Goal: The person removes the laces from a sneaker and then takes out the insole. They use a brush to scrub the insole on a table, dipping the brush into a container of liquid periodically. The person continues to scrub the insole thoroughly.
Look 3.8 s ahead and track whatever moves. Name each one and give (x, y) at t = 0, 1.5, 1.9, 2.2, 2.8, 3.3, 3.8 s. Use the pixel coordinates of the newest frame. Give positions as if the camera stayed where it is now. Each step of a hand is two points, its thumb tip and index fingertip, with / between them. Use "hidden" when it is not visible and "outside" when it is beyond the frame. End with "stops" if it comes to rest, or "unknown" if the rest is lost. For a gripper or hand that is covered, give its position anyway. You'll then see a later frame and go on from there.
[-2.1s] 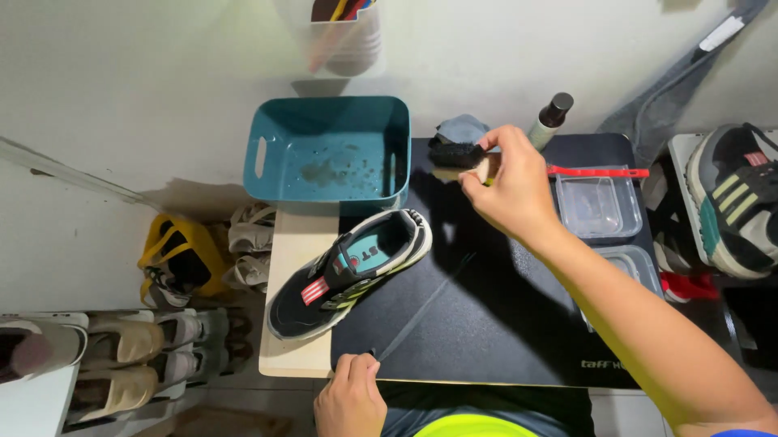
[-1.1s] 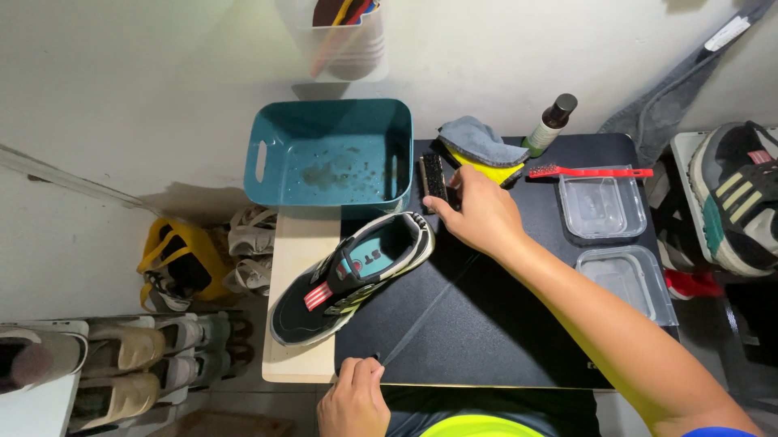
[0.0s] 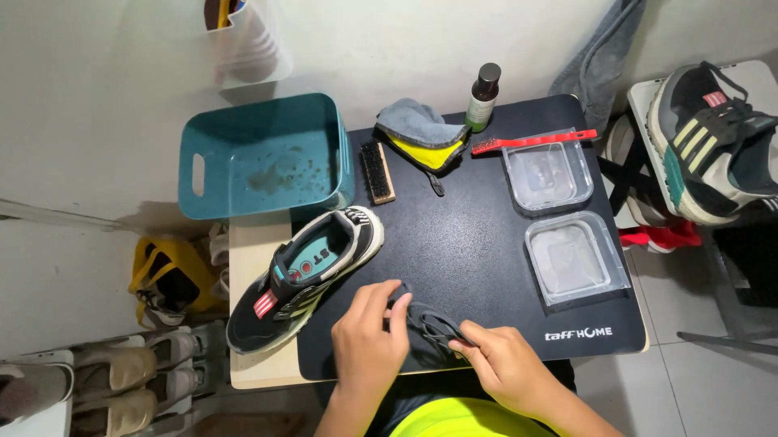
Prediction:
dark gray shoelace: (430, 328) (475, 314) (471, 322) (437, 335) (428, 358) (634, 216) (685, 49)
left hand: (404, 298)/(400, 287) (465, 296)/(465, 259) (393, 315)/(348, 277) (448, 353)/(421, 293) (450, 390)/(428, 292) (429, 324)/(446, 310) (376, 85)/(406, 103)
right hand: (455, 344)/(484, 354) (484, 328)/(494, 350) (487, 327)/(493, 347) (467, 345)/(487, 352) (493, 373)/(473, 360) unknown

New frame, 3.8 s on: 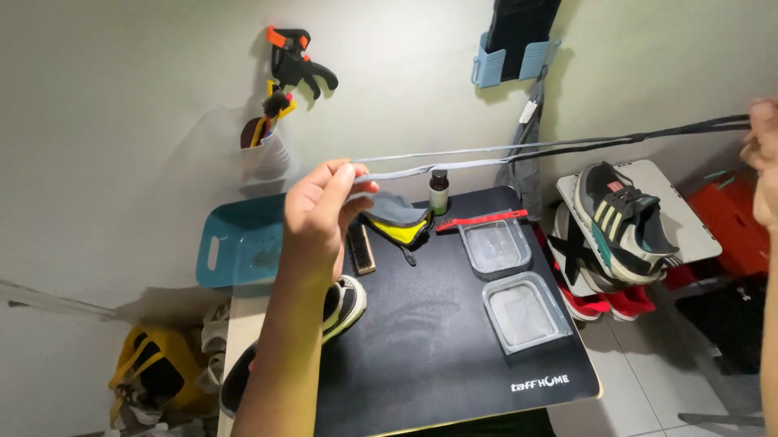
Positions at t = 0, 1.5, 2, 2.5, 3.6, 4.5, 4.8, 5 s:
dark gray shoelace: (547, 149) (546, 140) (515, 173) (507, 167) (449, 174) stops
black sneaker with cream stripes: (337, 311) (337, 311) (337, 311) (303, 335) (390, 343) (396, 349) (397, 355) (394, 357)
left hand: (348, 168)/(366, 178) (460, 42)/(465, 44) (455, 79)/(460, 73) (296, 309)/(280, 282) (349, 389)/(296, 376) (254, 375)/(253, 314) (269, 341)/(252, 299) (300, 351)/(257, 303)
right hand: (747, 108)/(744, 108) (648, 217)/(649, 214) (624, 242)/(622, 239) (572, 262)/(573, 253) (446, 337)/(445, 279) (452, 376)/(439, 334) (451, 367)/(448, 337) (447, 359)/(456, 319)

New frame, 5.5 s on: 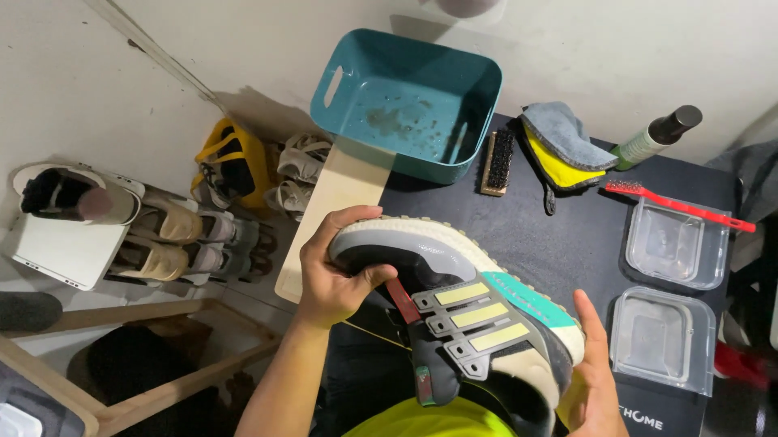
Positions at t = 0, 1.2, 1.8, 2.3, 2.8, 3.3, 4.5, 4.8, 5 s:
black sneaker with cream stripes: (462, 313) (446, 296) (441, 284) (410, 284) (412, 281) (419, 277) (532, 298) (529, 306) (524, 311)
left hand: (392, 273)/(375, 214) (429, 243)/(364, 183) (413, 277)/(353, 187) (364, 280)/(362, 263) (368, 263)/(343, 230) (395, 278)/(341, 195) (538, 383)/(529, 391) (541, 377)/(531, 388) (523, 375)/(510, 398)
right hand: (542, 382)/(577, 295) (557, 367)/(513, 302) (489, 373)/(512, 297) (456, 386)/(502, 308) (457, 377)/(471, 340) (446, 372)/(483, 324) (614, 384)/(578, 397) (611, 383)/(559, 363) (597, 384)/(550, 362)

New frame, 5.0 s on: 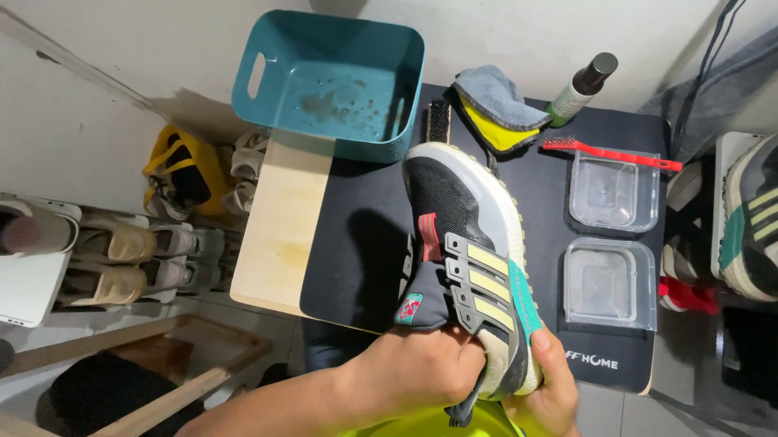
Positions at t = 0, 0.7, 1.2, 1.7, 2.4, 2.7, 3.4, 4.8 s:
black sneaker with cream stripes: (472, 273) (461, 274) (459, 275) (449, 275) (456, 263) (485, 247) (425, 283) (384, 232)
teal insole with white underside: hidden hidden hidden (437, 350) (432, 376) (437, 377) (127, 304) (195, 268)
left hand: (466, 334)/(457, 359) (452, 342)/(449, 356) (454, 374)/(453, 363) (408, 377)/(401, 371) outside outside/(307, 436) outside (42, 355)/(51, 330)
right hand: (542, 332)/(498, 318) (527, 329)/(483, 306) (531, 318)/(484, 305) (527, 310)/(478, 299) (534, 300)/(482, 290) (561, 303)/(507, 281) (490, 297)/(434, 296) (397, 270)/(430, 216)

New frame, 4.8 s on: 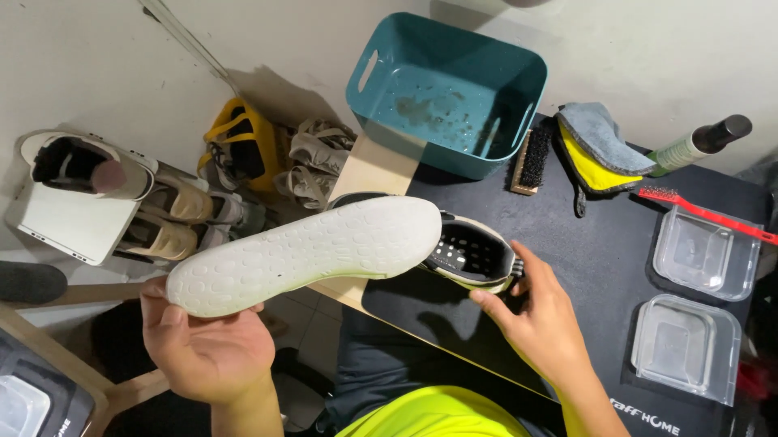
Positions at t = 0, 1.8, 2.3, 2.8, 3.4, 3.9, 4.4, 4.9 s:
wooden shoe brush with black bristles: (530, 160) (530, 160) (530, 160) (530, 160) (532, 159) (617, 227) outside (754, 263)
black sneaker with cream stripes: (452, 249) (415, 212) stops
teal insole with white underside: (306, 254) (597, 288) (595, 303) (568, 301) (548, 305) (552, 303) (562, 297) (566, 301)
left hand: (173, 311)/(177, 288) (599, 375)/(576, 381) (533, 358)/(509, 364) (485, 356)/(487, 352) (499, 352)/(493, 330) (495, 343)/(490, 326) (498, 341)/(492, 331) (501, 344)/(494, 333)

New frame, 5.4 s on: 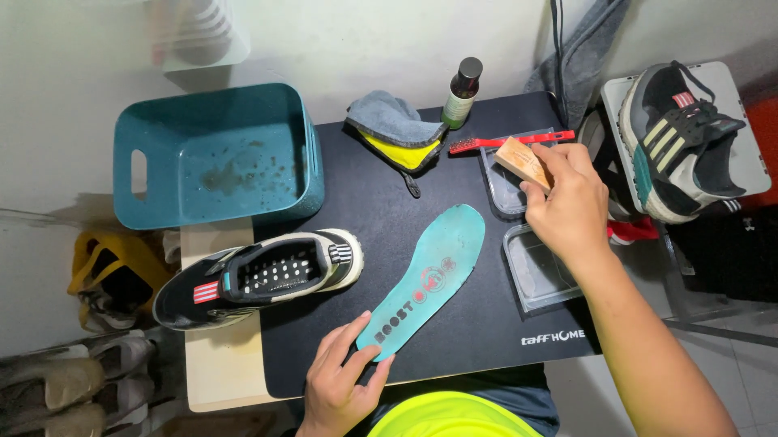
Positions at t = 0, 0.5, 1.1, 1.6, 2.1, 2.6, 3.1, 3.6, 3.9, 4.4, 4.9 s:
wooden shoe brush with black bristles: (523, 166) (521, 173) (555, 152) (600, 132) (565, 156) (568, 157) (556, 155) (580, 226) (555, 259) (541, 255) (575, 250)
right hand: (530, 184)/(536, 147) (526, 191)/(529, 160) (547, 179)/(581, 143) (577, 162)/(633, 124) (551, 173)/(590, 143) (554, 170)/(589, 145) (542, 174)/(581, 146) (575, 243)/(602, 207) (553, 272)/(564, 242) (546, 268)/(550, 236) (579, 270)/(599, 239)

